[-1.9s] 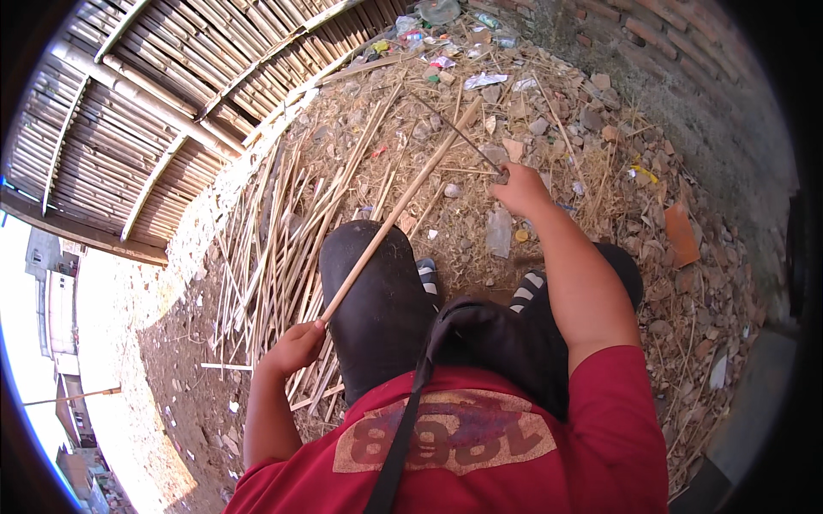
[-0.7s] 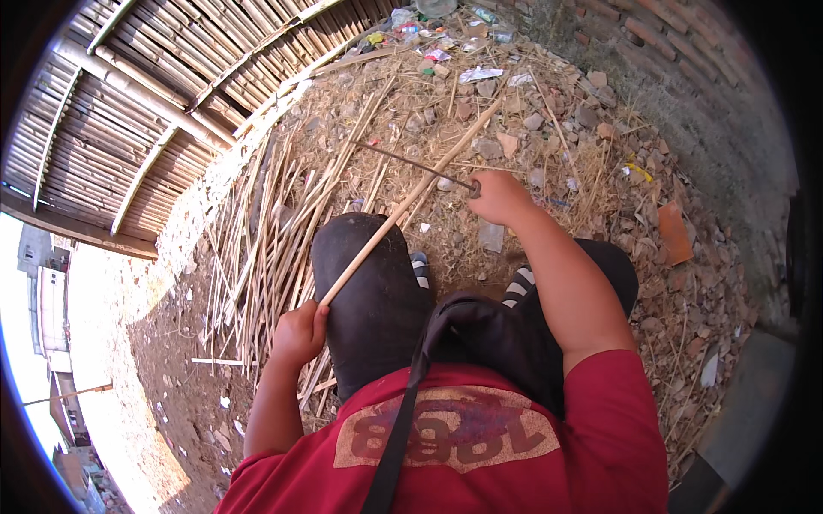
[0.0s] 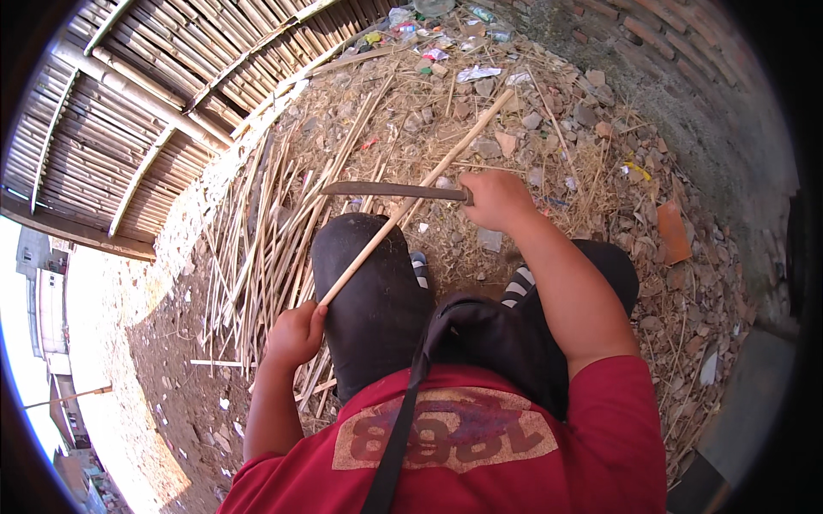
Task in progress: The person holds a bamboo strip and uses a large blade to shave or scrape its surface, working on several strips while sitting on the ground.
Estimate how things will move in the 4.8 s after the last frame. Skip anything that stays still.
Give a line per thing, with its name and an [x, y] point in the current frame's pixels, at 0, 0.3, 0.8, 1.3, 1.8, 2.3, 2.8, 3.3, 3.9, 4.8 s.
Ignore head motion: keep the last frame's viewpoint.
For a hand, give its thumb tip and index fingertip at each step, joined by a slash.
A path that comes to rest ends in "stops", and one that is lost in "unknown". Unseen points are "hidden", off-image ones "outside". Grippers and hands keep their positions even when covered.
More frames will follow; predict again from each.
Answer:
large machete blade: [399, 190] [468, 111] [428, 154] [414, 167] [406, 197] [435, 146] [404, 202] [430, 149] [416, 157] [444, 131]
right hand: [474, 201]/[474, 188] [493, 174]/[503, 165] [481, 207]/[485, 192] [482, 202]/[482, 184] [484, 207]/[481, 191] [490, 198]/[489, 187] [483, 212]/[478, 203] [489, 197]/[485, 173] [482, 201]/[479, 179] [503, 177]/[503, 159]

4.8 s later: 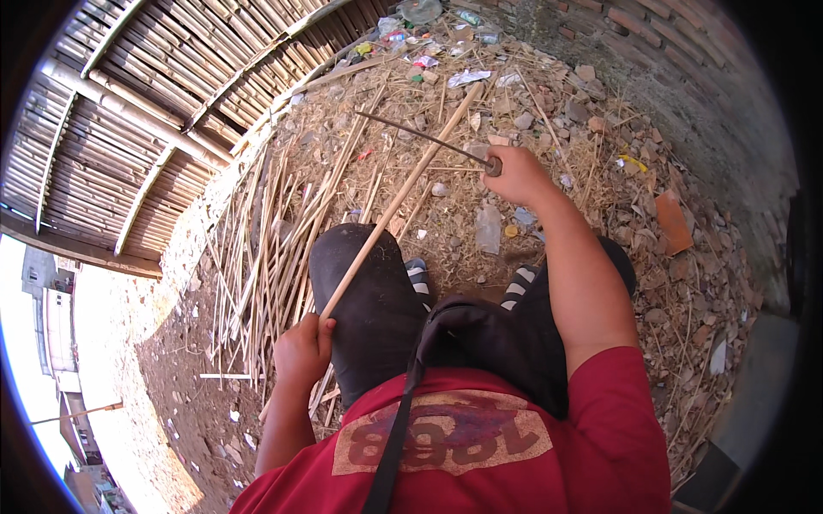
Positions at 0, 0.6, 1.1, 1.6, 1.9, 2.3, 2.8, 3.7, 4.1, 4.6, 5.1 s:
thin bamboo strip: [400, 199] [414, 211] [417, 214] [405, 207] [415, 214] [409, 210] [408, 191] [404, 189] [397, 189] [405, 193] [391, 197]
large machete blade: [428, 137] [399, 196] [418, 162] [388, 187] [450, 146] [424, 150] [407, 165] [391, 201] [361, 217] [363, 221] [398, 172]
left hand: [328, 321]/[316, 335] [333, 318]/[323, 331] [333, 313]/[325, 326] [330, 313]/[324, 327] [330, 310]/[323, 326] [329, 309]/[323, 323] [327, 305]/[324, 320] [317, 306]/[320, 329] [320, 308]/[322, 332] [325, 309]/[319, 324] [326, 309]/[320, 323]
right hand: [490, 178]/[489, 161] [471, 212]/[470, 201] [465, 204]/[463, 188] [454, 218]/[456, 204] [488, 192]/[489, 177] [468, 200]/[467, 188] [461, 208]/[461, 198] [459, 218]/[465, 206] [430, 240]/[438, 220] [444, 233]/[441, 218] [455, 217]/[454, 202]

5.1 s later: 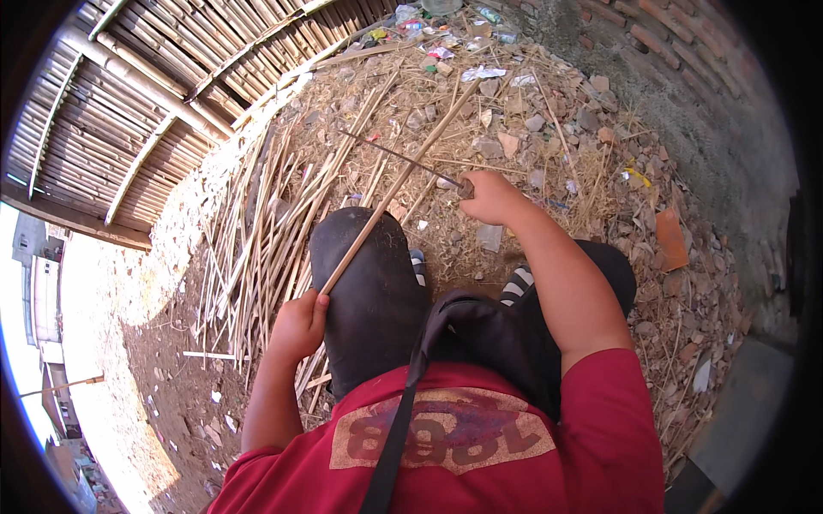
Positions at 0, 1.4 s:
large machete blade: [406, 159] [468, 126]
right hand: [462, 210]/[461, 195] [492, 177]/[498, 165]

